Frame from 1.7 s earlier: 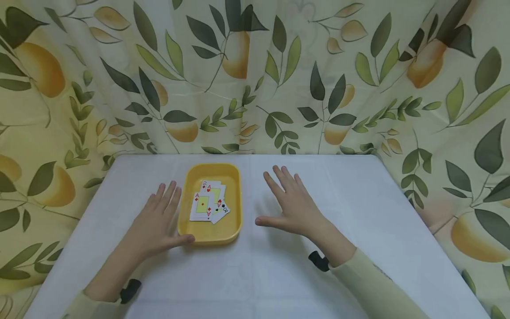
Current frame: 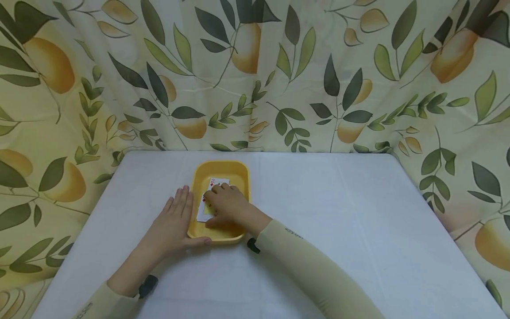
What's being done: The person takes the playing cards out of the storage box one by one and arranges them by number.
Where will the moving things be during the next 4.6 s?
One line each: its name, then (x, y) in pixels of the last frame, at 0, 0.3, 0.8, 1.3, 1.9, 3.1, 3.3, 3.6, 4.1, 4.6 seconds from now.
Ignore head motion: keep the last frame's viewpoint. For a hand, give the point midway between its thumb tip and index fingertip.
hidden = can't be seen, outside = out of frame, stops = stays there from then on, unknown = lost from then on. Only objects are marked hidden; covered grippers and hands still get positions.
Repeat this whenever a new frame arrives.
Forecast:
ace of diamonds playing card: (207, 207) (207, 208) (213, 200) (227, 191) (253, 177) (271, 171) stops
right hand: (215, 211) (214, 210) (219, 202) (233, 191) (258, 177) (278, 170) (277, 170) (277, 170) (267, 165) (236, 182)

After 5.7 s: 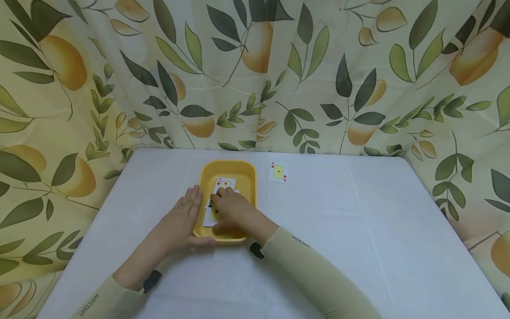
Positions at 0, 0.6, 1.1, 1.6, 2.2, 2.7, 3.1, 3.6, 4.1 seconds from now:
ace of clubs playing card: (216, 212) (216, 213) (224, 201) (245, 189) (273, 179) (289, 175) (300, 176) (304, 174) (304, 173)
right hand: (221, 212) (220, 213) (227, 201) (247, 189) (276, 179) (293, 175) (305, 175) (310, 172) (310, 172)

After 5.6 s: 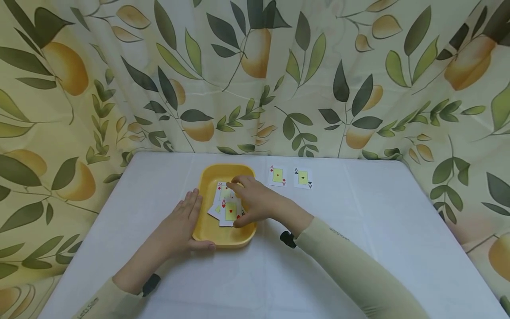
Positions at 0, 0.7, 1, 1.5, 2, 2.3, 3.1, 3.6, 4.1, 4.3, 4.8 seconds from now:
ace of hearts playing card: (230, 211) (230, 212) (230, 212) (229, 214) (230, 205) (236, 198) (267, 186) (285, 182) (303, 182) (309, 181) (320, 178)
right hand: (238, 204) (232, 214) (234, 214) (232, 217) (232, 206) (237, 199) (268, 187) (288, 183) (306, 182) (312, 180) (323, 177)

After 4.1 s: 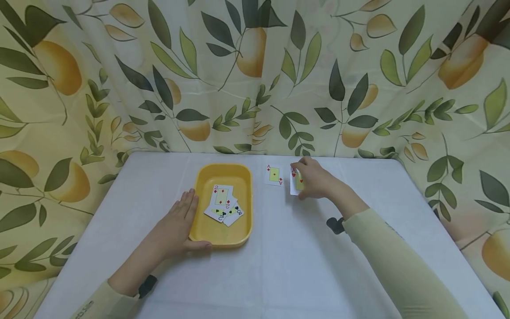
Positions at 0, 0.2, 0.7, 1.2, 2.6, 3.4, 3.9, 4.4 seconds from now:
ace of hearts playing card: (300, 181) (306, 180) (316, 177) (325, 176) stops
right hand: (302, 181) (309, 179) (320, 176) (328, 174) (279, 177) (230, 199) (230, 215) (225, 213)

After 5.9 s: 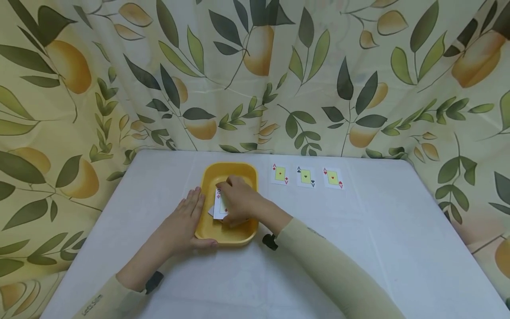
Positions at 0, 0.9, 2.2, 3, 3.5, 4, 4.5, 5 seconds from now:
two of diamonds playing card: (226, 203) (260, 188) (282, 193) (282, 197) stops
right hand: (229, 204) (261, 188) (284, 193) (284, 198) (279, 192) (259, 192) (236, 200) (229, 207)

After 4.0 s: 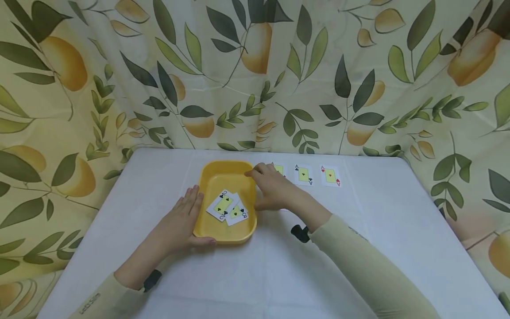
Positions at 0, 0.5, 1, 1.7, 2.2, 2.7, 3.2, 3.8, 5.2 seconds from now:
two of clubs playing card: (223, 206) (223, 206) (222, 206) (223, 207) (223, 205) (222, 200) (235, 188) (261, 188) (300, 196)
right hand: (257, 190) (234, 198) (227, 205) (230, 209) (229, 208) (228, 200) (242, 187) (267, 185) (303, 195)

